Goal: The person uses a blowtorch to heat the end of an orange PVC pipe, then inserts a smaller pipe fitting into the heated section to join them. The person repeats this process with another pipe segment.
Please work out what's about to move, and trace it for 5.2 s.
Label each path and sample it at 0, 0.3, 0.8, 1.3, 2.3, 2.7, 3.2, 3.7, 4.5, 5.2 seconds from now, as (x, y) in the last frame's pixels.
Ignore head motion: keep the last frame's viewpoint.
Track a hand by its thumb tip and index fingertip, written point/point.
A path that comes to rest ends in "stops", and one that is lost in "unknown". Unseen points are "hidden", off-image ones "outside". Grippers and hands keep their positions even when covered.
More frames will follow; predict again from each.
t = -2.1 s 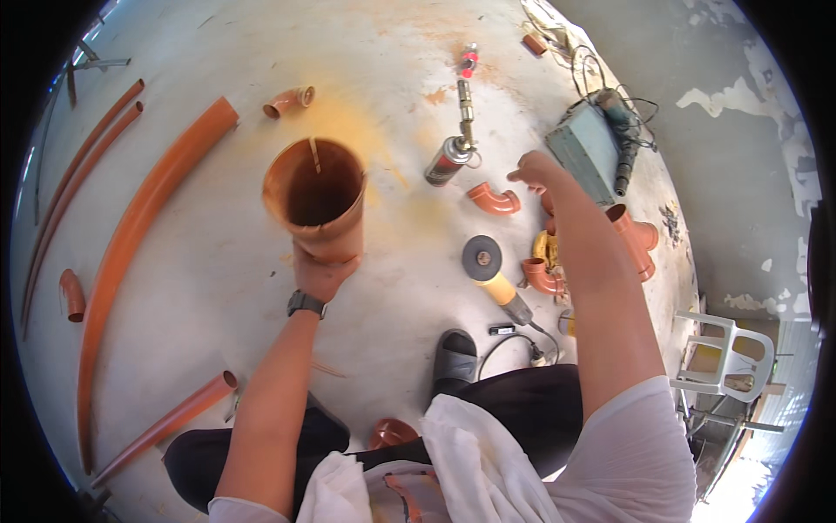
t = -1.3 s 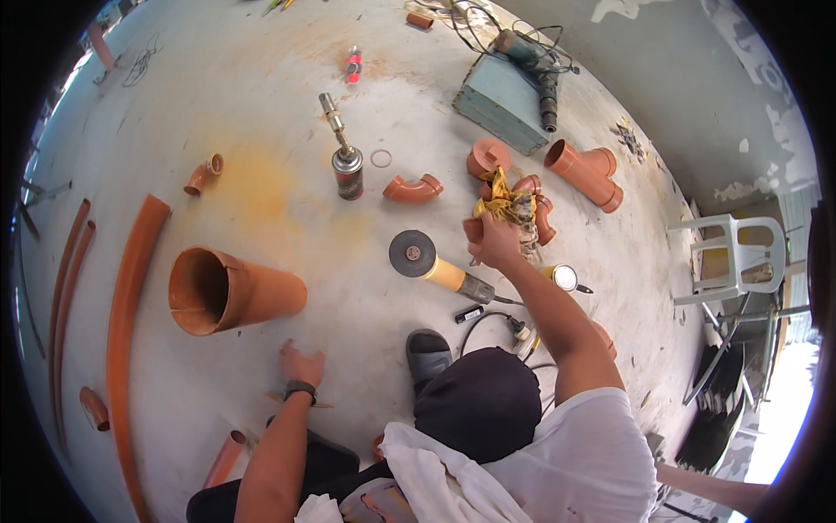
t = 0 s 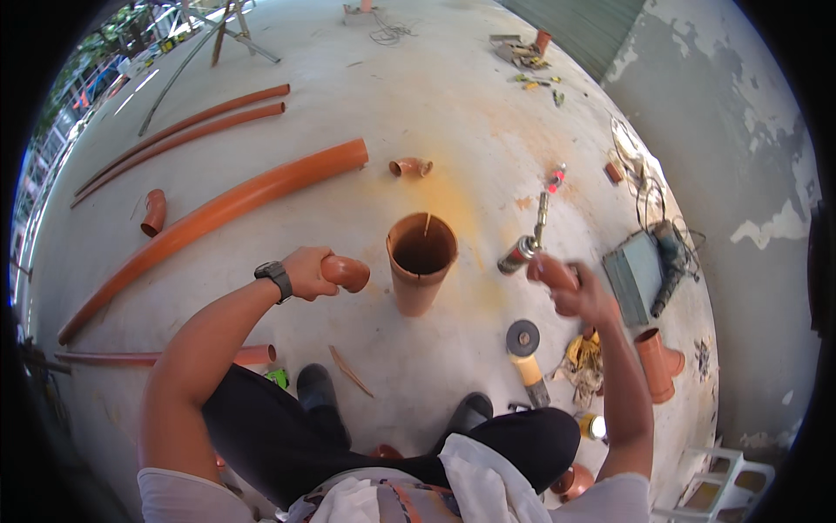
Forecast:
orange PVC elbow fitting: (341, 271) (355, 274) (366, 269) (365, 268) (354, 262) (359, 267) (360, 258) (386, 263) (378, 271) (358, 265)
orange PVC elbow fitting: (553, 273) (488, 226) (477, 229) (466, 242) (451, 242) (452, 241) (447, 238) (456, 239) stops
left hand: (336, 292)/(330, 267) (355, 292)/(339, 273) (378, 285)/(366, 279) (375, 285)/(361, 281) (353, 282)/(342, 263) (353, 288)/(346, 264) (361, 270)/(355, 259) (382, 271)/(357, 272) (394, 260)/(376, 269) (349, 282)/(355, 247)
right hand: (553, 290)/(559, 267) (494, 234)/(494, 219) (481, 238)/(481, 228) (472, 257)/(482, 246) (462, 256)/(470, 251) (461, 257)/(473, 250) (460, 256)/(472, 245) (464, 257)/(478, 244) (462, 258)/(477, 241) (467, 262)/(473, 239)

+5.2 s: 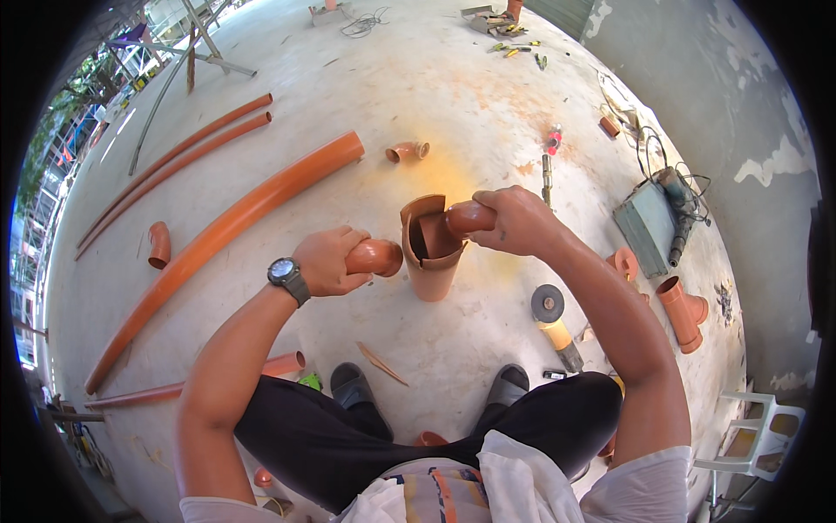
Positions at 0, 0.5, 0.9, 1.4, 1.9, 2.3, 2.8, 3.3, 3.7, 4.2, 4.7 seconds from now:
orange PVC elbow fitting: (372, 256) (374, 260) (394, 257) (403, 247) (410, 252) (410, 251) (403, 248) stops
orange PVC elbow fitting: (470, 217) (469, 217) (469, 219) (467, 219) (468, 218) (480, 211) (457, 220) (456, 216) (472, 209) (426, 168) (418, 197)
left hand: (366, 276)/(366, 240) (368, 282)/(370, 242) (380, 281)/(383, 244) (377, 253)/(384, 234) (383, 259)/(388, 238) (379, 257)/(385, 238) (378, 260)/(389, 236) (376, 256)/(393, 231) stops
right hand: (480, 235)/(482, 211) (482, 236)/(483, 212) (478, 235)/(490, 219) (480, 235)/(483, 217) (479, 235)/(484, 215) (487, 230)/(496, 215) (469, 238)/(484, 220) (464, 238)/(473, 217) (483, 221)/(491, 208) (424, 170)/(446, 167) (430, 203)/(438, 191)

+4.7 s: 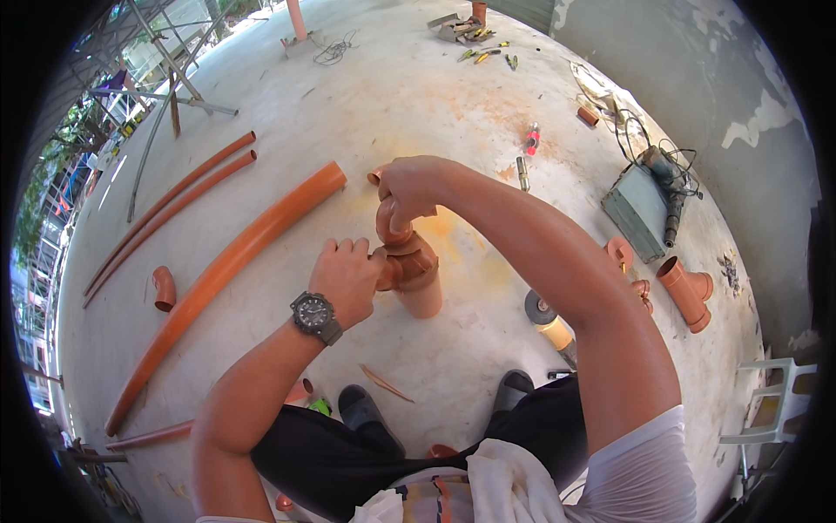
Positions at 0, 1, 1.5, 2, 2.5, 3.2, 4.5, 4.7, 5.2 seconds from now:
orange PVC elbow fitting: (384, 272) (371, 264) (387, 258) (384, 251) (388, 266) (383, 265) (369, 252) (360, 243) (383, 239)
orange PVC elbow fitting: (392, 221) (398, 227) (420, 231) (419, 231) (480, 255) (444, 280) (427, 268) stops
left hand: (363, 286)/(375, 258) (359, 279)/(356, 256) (372, 264)/(355, 259) (371, 264)/(355, 260) (373, 256)/(367, 261) (373, 258)/(370, 254) (374, 256)/(360, 251) (381, 248)/(369, 245) (379, 243)/(368, 242)
right hand: (404, 225)/(411, 212) (414, 234)/(416, 215) (433, 241)/(442, 227) (431, 243)/(441, 227) (488, 269)/(495, 245) (450, 301)/(461, 271) (434, 276)/(457, 268) (431, 279)/(454, 268) (438, 280)/(454, 270)

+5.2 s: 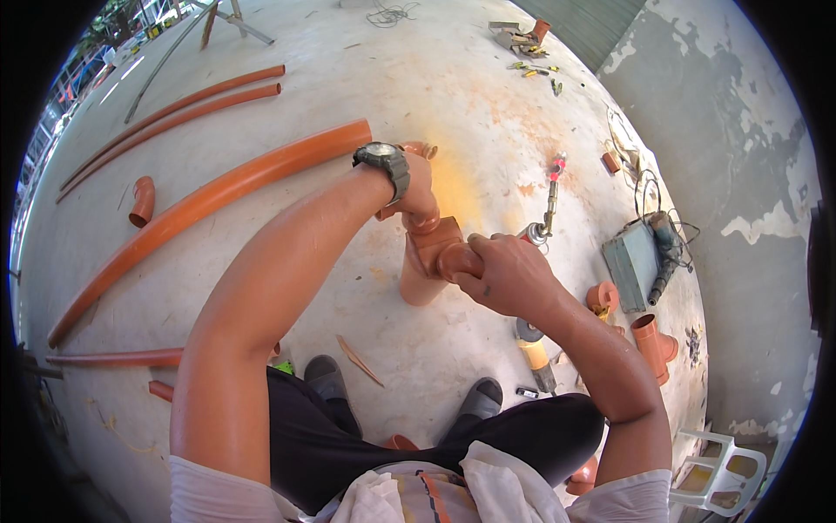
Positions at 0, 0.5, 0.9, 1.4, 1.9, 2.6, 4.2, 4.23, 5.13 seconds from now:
orange PVC elbow fitting: (415, 216) (433, 212) (436, 214) (435, 211) (436, 211) (435, 208) (389, 235) (389, 234) (404, 238)
orange PVC elbow fitting: (458, 260) (454, 264) (455, 260) (456, 256) (450, 249) (450, 238) (439, 242) (438, 240) (446, 236)
left hand: (411, 218)/(397, 213) (411, 214)/(415, 202) (413, 215)/(413, 206) (412, 216)/(416, 201) (413, 216)/(416, 202) (413, 213)/(414, 197) (381, 251)/(388, 216) (380, 251)/(388, 217) (384, 245)/(383, 230)
right hand: (466, 274)/(481, 268) (461, 279)/(477, 270) (463, 272)/(483, 268) (462, 267)/(486, 261) (456, 257)/(479, 254) (456, 245)/(474, 240) (455, 241)/(470, 250) (455, 241)/(471, 250) (457, 243)/(472, 231)

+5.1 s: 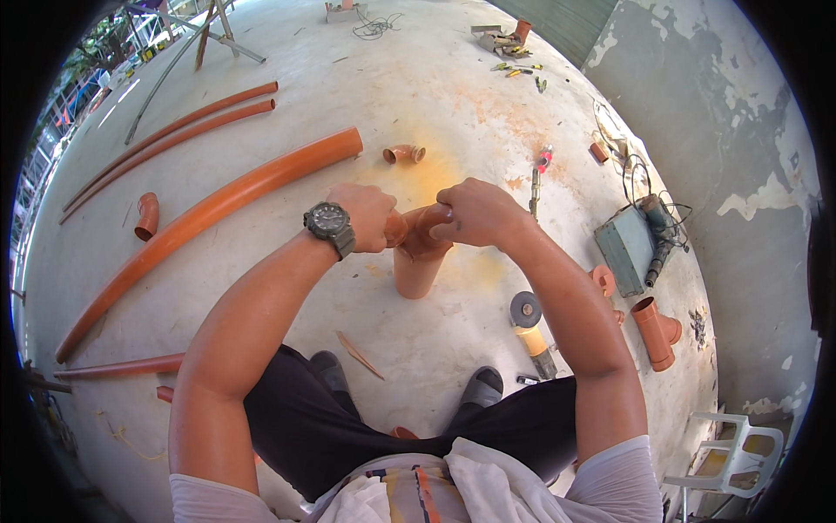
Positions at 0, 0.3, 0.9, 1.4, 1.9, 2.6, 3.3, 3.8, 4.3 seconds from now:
orange PVC elbow fitting: (395, 229) (396, 227) (412, 190) (427, 196) (423, 199) (384, 202) (407, 211) (397, 206) (390, 228)
left hand: (375, 236)/(374, 222) (378, 236)/(377, 220) (393, 197)/(406, 179) (409, 203)/(421, 191) (403, 206)/(417, 192) (370, 212)/(378, 190) (385, 213)/(402, 203) (375, 212)/(391, 197) (370, 237)/(387, 213)

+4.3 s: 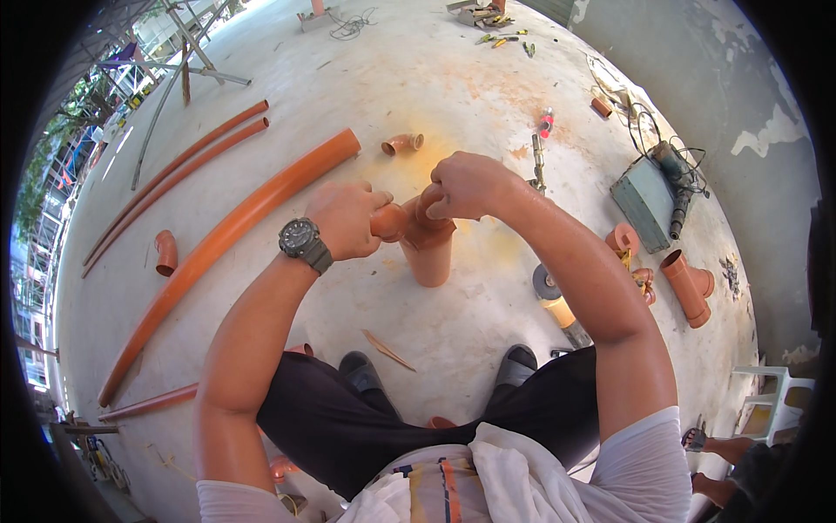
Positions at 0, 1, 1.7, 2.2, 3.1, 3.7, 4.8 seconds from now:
orange PVC elbow fitting: (388, 221) (395, 221) (339, 271) (362, 288) (363, 274) (349, 232) (402, 255)
left hand: (370, 234)/(383, 207) (374, 230)/(379, 216) (329, 279)/(328, 273) (352, 293)/(349, 289) (350, 282)/(340, 275) (349, 246)/(328, 232) (393, 278)/(387, 231)

